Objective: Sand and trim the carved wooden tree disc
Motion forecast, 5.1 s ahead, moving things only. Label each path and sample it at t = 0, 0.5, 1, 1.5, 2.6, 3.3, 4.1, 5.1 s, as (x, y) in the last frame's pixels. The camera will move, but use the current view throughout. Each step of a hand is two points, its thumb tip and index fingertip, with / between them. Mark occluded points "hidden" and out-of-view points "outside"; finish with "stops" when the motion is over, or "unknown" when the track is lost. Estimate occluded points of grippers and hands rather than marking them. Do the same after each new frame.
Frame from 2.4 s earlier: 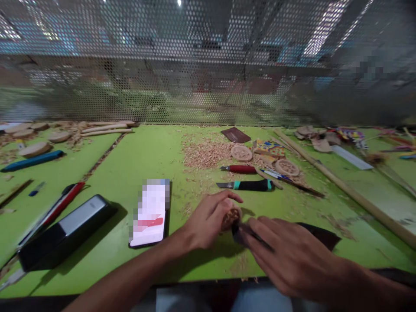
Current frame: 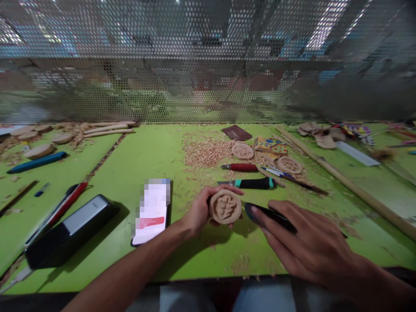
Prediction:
small carved wooden tree disc: (226, 207) (223, 206) (222, 204) (221, 201) (218, 195) (225, 198) (231, 187) (236, 187)
large dark brown sandpaper sheet: (281, 218) (279, 221) (278, 224) (276, 225) (271, 189) (275, 211) stops
left hand: (221, 188)/(241, 194) (217, 188)/(238, 190) (218, 181)/(238, 184) (217, 182)/(236, 185) (209, 184)/(226, 176) (216, 186)/(227, 178) (221, 182)/(223, 173) (230, 189)/(222, 173)
right hand: (267, 226)/(253, 210) (266, 230)/(253, 215) (267, 234)/(253, 219) (267, 235)/(252, 219) (246, 198)/(237, 194) (231, 210)/(227, 181) (238, 199)/(235, 174) (246, 187)/(241, 168)

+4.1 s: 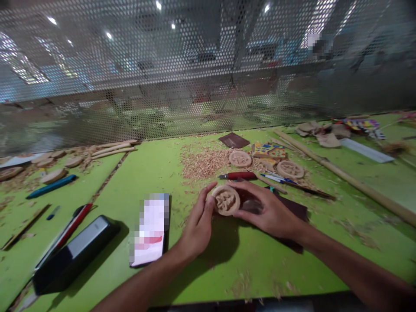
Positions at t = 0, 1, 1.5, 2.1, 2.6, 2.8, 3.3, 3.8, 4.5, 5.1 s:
left hand: (214, 195)/(218, 185) (224, 202)/(218, 185) stops
right hand: (234, 212)/(228, 186) (240, 199)/(235, 179) stops

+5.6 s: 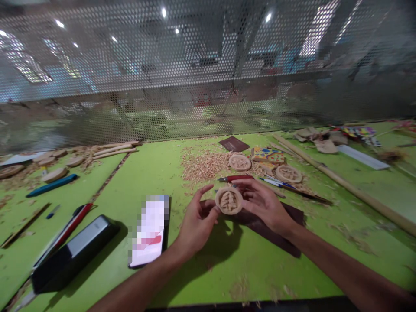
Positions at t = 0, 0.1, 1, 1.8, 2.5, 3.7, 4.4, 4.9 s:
small carved wooden tree disc: (229, 200) (228, 200) (222, 226) (228, 223) (226, 206) (223, 225) stops
larger carved wooden tree disc: (240, 161) (240, 161) (240, 161) (240, 161) (240, 161) (224, 200) (221, 200) (218, 184)
left hand: (223, 205)/(214, 187) (222, 205)/(214, 187) (200, 188)/(203, 180) (206, 191)/(208, 183) (220, 203)/(212, 186) (209, 191)/(205, 184) (211, 206)/(200, 181) (200, 194)/(193, 177)
right hand: (239, 201)/(234, 185) (239, 201)/(235, 184) (230, 233)/(215, 215) (228, 229)/(218, 216) (243, 194)/(238, 189) (242, 201)/(239, 200) (237, 207)/(232, 189) (233, 193)/(227, 185)

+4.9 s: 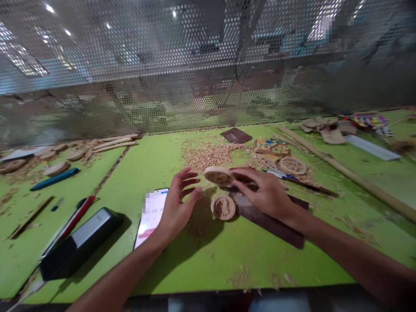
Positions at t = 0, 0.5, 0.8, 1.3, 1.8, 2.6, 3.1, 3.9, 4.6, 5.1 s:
larger carved wooden tree disc: (219, 177) (218, 182) (224, 196) (223, 197) (223, 196) (222, 196) (222, 196) (219, 202) (218, 205) (218, 205)
left hand: (202, 187)/(194, 170) (205, 190)/(195, 168) (207, 194)/(197, 172) (210, 197)/(199, 176) (209, 196)/(198, 176) (206, 192)/(197, 175) (206, 193)/(197, 175) (209, 199)/(198, 176) stops
right hand: (234, 185)/(229, 178) (234, 183)/(229, 175) (235, 190)/(228, 183) (235, 187)/(230, 179) (235, 188)/(232, 181) (236, 188)/(231, 183) (236, 188)/(232, 183) (234, 194)/(229, 187) (232, 196)/(228, 189) (232, 196)/(228, 190)

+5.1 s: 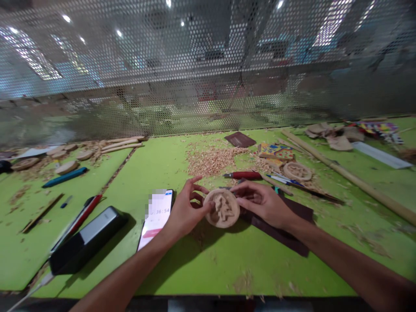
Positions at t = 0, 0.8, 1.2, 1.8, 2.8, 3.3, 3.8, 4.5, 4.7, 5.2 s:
larger carved wooden tree disc: (222, 208) (223, 209) (223, 207) (224, 206) (223, 198) (220, 195) (216, 188) (216, 193) stops
large dark brown sandpaper sheet: (277, 226) (277, 226) (277, 226) (277, 226) (277, 226) (274, 219) (289, 179) (241, 199) stops
left hand: (214, 202)/(204, 179) (213, 202)/(204, 178) (212, 205)/(205, 178) (212, 201)/(204, 178) (209, 196)/(200, 176) (207, 193)/(198, 175) (202, 189)/(191, 172) (209, 195)/(197, 174) (210, 197)/(199, 174) (209, 190)/(210, 187)
right hand: (235, 199)/(231, 193) (236, 200)/(231, 193) (236, 199)/(232, 192) (238, 197)/(234, 191) (238, 213)/(232, 182) (246, 212)/(236, 182) (257, 188)/(245, 171) (241, 208)/(230, 192) (238, 210)/(229, 190) (239, 213)/(225, 197)

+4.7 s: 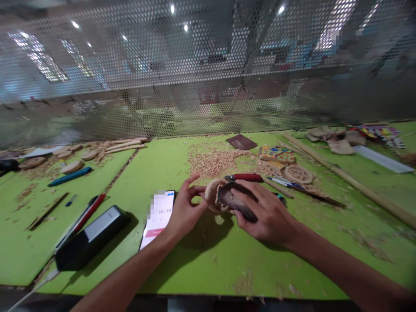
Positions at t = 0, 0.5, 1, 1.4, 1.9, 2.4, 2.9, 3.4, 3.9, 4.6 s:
larger carved wooden tree disc: (217, 196) (215, 197) (216, 198) (213, 199) (210, 209) (212, 212) (212, 209) stops
large dark brown sandpaper sheet: (240, 201) (240, 202) (238, 203) (236, 202) (235, 211) (234, 212) (237, 207) (240, 206) (243, 206) (246, 218)
left hand: (212, 198)/(201, 176) (210, 191)/(212, 188) (210, 191)/(212, 191) (211, 194)/(213, 193) (203, 191)/(215, 187) (209, 195)/(219, 191) (208, 193)/(217, 188) (209, 194)/(217, 189) (210, 194)/(216, 188) (207, 194)/(216, 186)
right hand: (239, 211)/(230, 191) (239, 214)/(227, 198) (241, 217)/(229, 202) (240, 215)/(230, 204) (237, 229)/(224, 221) (232, 231)/(221, 222) (231, 232)/(220, 220) (232, 233)/(222, 221) (231, 232)/(223, 220) (233, 240)/(223, 225)

